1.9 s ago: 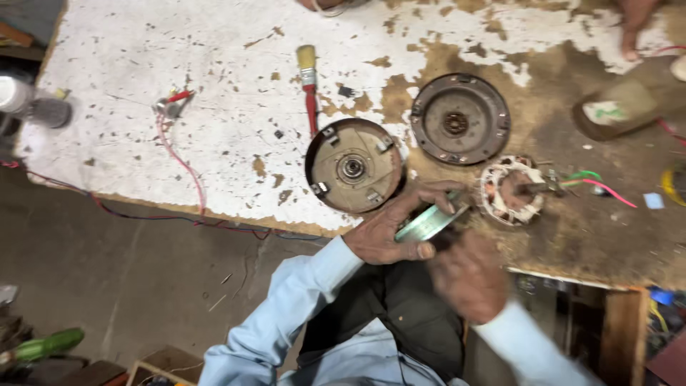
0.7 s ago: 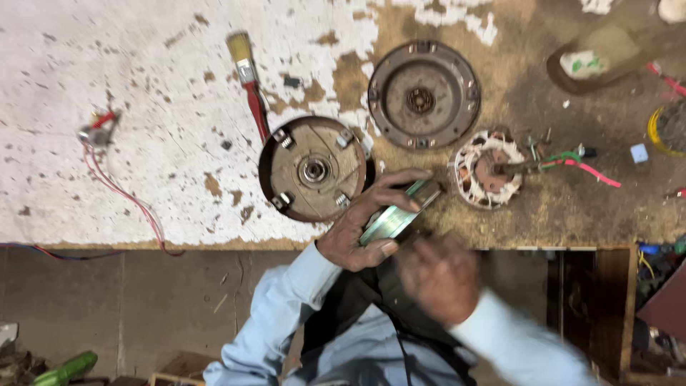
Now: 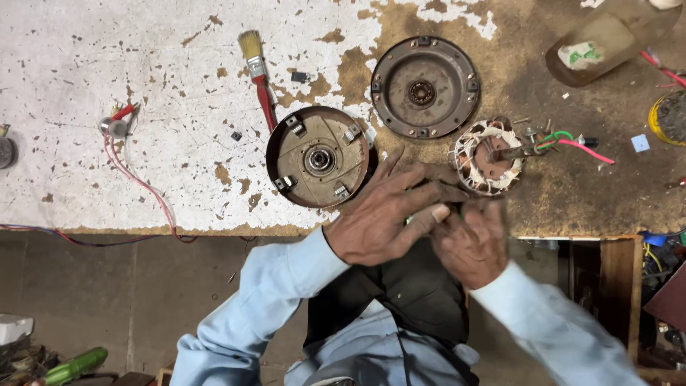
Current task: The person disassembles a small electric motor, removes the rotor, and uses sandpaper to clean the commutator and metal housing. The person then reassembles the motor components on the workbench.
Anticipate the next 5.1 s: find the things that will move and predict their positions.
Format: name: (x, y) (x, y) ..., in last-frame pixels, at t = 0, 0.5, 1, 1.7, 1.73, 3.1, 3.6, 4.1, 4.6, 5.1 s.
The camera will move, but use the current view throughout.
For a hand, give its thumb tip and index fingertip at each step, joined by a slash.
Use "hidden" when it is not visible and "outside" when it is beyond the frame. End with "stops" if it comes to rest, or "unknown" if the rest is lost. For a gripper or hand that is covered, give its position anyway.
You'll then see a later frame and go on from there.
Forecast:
green metal rotor ring: (427, 209) (405, 217) (415, 216) (413, 219) (409, 220) (419, 217) (415, 219) (413, 222) (418, 215) (432, 214)
left hand: (441, 211)/(459, 198) (402, 230)/(428, 217) (413, 235)/(437, 218) (413, 243)/(439, 219) (413, 244)/(440, 218) (434, 214)/(456, 209) (428, 220)/(449, 212) (413, 228)/(437, 222) (411, 231)/(436, 218) (445, 222)/(469, 215)
right hand: (425, 235)/(423, 226) (396, 251)/(396, 246) (423, 246)/(427, 247) (413, 246)/(419, 243) (409, 247)/(414, 243) (407, 244)/(408, 242) (419, 237)/(424, 237) (396, 247)/(402, 249) (423, 233)/(428, 227) (421, 231)/(425, 230)

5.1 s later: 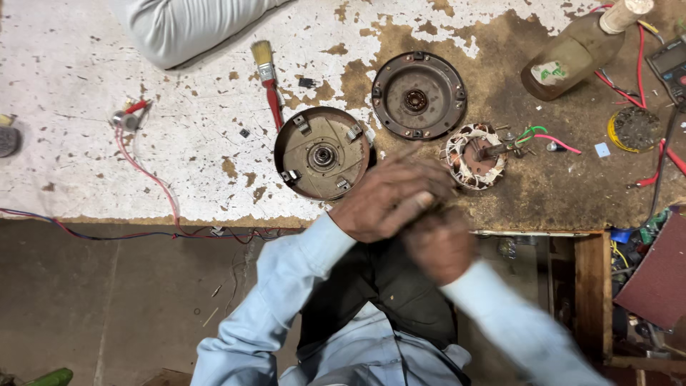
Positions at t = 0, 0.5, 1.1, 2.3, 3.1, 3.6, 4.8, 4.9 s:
green metal rotor ring: (416, 195) (409, 201) (406, 200) (396, 197) (392, 181) (390, 182) stops
left hand: (428, 199)/(448, 196) (413, 202)/(437, 194) (409, 205)/(432, 200) (411, 197)/(426, 178) (394, 173)/(416, 179) (389, 180)/(415, 179) (391, 181)/(407, 181) (398, 183)/(408, 181)
right hand: (407, 224)/(411, 223) (396, 232)/(399, 229) (393, 234)/(397, 233) (403, 229)/(408, 212) (387, 216)/(387, 217) (389, 223)/(384, 222) (396, 224)/(396, 216) (403, 219)/(403, 208)

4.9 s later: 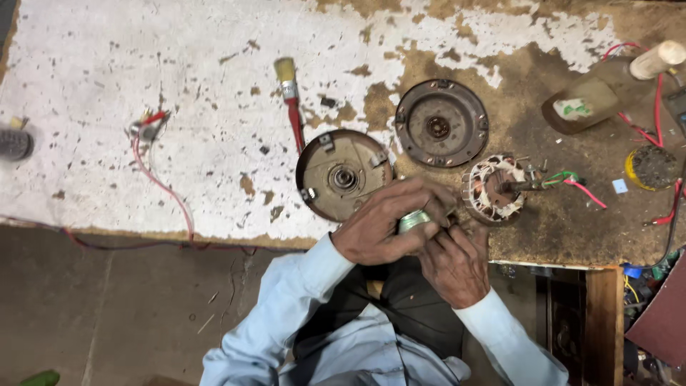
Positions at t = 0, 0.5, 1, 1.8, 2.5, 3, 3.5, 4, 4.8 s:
left hand: (433, 220)/(442, 218) (416, 218)/(440, 219) (413, 220)/(434, 213) (426, 223)/(438, 212) (433, 210)/(452, 204) (419, 218)/(440, 202) (427, 222)/(443, 208) (422, 211)/(441, 208) (413, 233)/(426, 223)
right hand: (423, 242)/(424, 231) (411, 250)/(409, 241) (410, 246)/(411, 246) (398, 249)/(403, 234) (413, 246)/(412, 243) (419, 239)/(419, 243) (423, 235)/(426, 225) (402, 244)/(402, 244) (399, 247)/(400, 242)

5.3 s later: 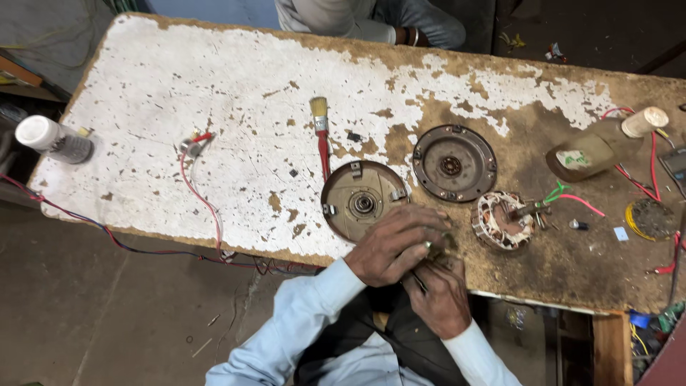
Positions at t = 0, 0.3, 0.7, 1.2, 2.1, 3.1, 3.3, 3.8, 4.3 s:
green metal rotor ring: (422, 246) (428, 232) (429, 243) (428, 247) (430, 249) (428, 245) (427, 243) (421, 246) (423, 250)
left hand: (428, 254)/(439, 247) (446, 238)/(450, 221) (441, 245)/(455, 238) (437, 251)/(449, 243) (438, 255)/(451, 244) (439, 245)/(450, 239) (441, 249)/(451, 241) (431, 257)/(441, 248) (421, 267)/(438, 250)
right hand: (405, 283)/(408, 276) (410, 276)/(411, 272) (402, 280)/(401, 274) (417, 278)/(417, 275) (423, 276)/(425, 272) (415, 278)/(414, 273) (423, 276)/(422, 269) (417, 281)/(416, 273) (411, 283)/(410, 280)

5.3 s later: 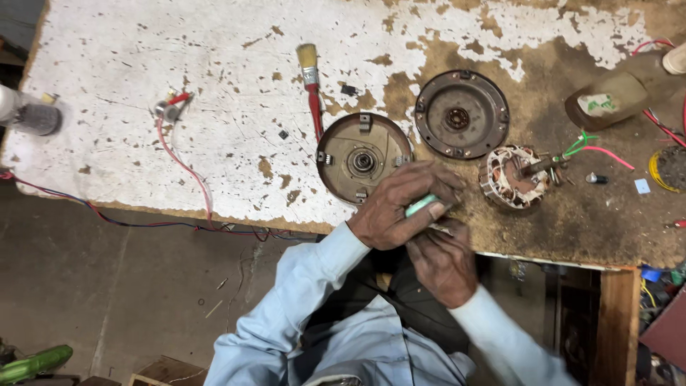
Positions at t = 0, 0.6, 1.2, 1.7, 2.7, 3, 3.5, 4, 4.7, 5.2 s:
green metal rotor ring: (424, 206) (425, 205) (424, 204) (424, 202) (433, 201) (426, 205) (427, 206) (428, 204) (418, 225) (425, 225)
green-backed sandpaper piece: hidden hidden hidden hidden hidden hidden hidden (477, 215) (445, 247) (443, 253)
left hand: (439, 210)/(448, 203) (433, 211)/(442, 202) (430, 205)/(438, 203) (446, 200)/(456, 189) (446, 200)/(457, 195) (442, 205)/(452, 201) (441, 209)/(451, 207) (424, 215)/(438, 214) (426, 264)/(434, 192) (432, 281)/(427, 180)
right hand: (421, 239)/(419, 235) (416, 232)/(415, 229) (424, 237)/(424, 239) (413, 237)/(418, 223) (435, 232)/(434, 223) (429, 237)/(425, 237) (426, 238)/(425, 243) (487, 242)/(483, 221) (439, 233)/(444, 200) (420, 235)/(420, 222)

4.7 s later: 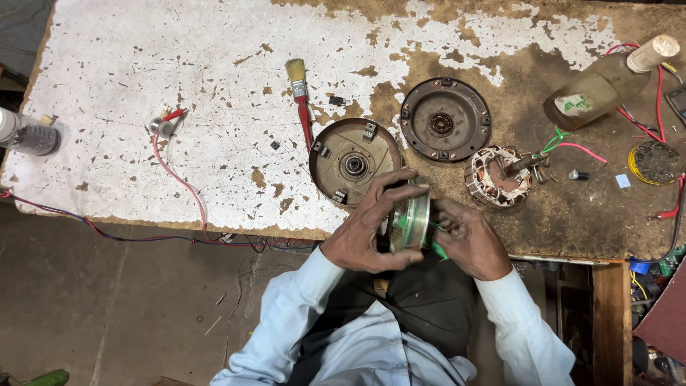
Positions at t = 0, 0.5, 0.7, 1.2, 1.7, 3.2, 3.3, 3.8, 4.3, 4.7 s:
green metal rotor ring: (409, 222) (416, 222) (417, 220) (418, 214) (421, 212) (419, 213) (420, 210) (416, 212) (398, 189) (404, 185)
green-backed sandpaper piece: (438, 246) (436, 251) (426, 238) (419, 217) (432, 243) (423, 237) (439, 247) (428, 235) (413, 222) (415, 228)
left hand: (418, 259)/(423, 189) (425, 277)/(417, 178) (429, 272)/(418, 175) (434, 268)/(416, 168) (438, 266)/(419, 167) (435, 262)/(417, 168) (435, 258)/(417, 166) (436, 262)/(419, 173) (394, 204)/(397, 156) (401, 176)/(404, 165)
right hand: (433, 233)/(436, 200) (414, 234)/(413, 221) (416, 219)/(417, 210) (418, 207)/(423, 185) (421, 219)/(429, 205) (415, 220)/(427, 187) (414, 222)/(418, 191) (422, 200)/(430, 178) (418, 227)/(421, 214) (431, 247)/(421, 226)

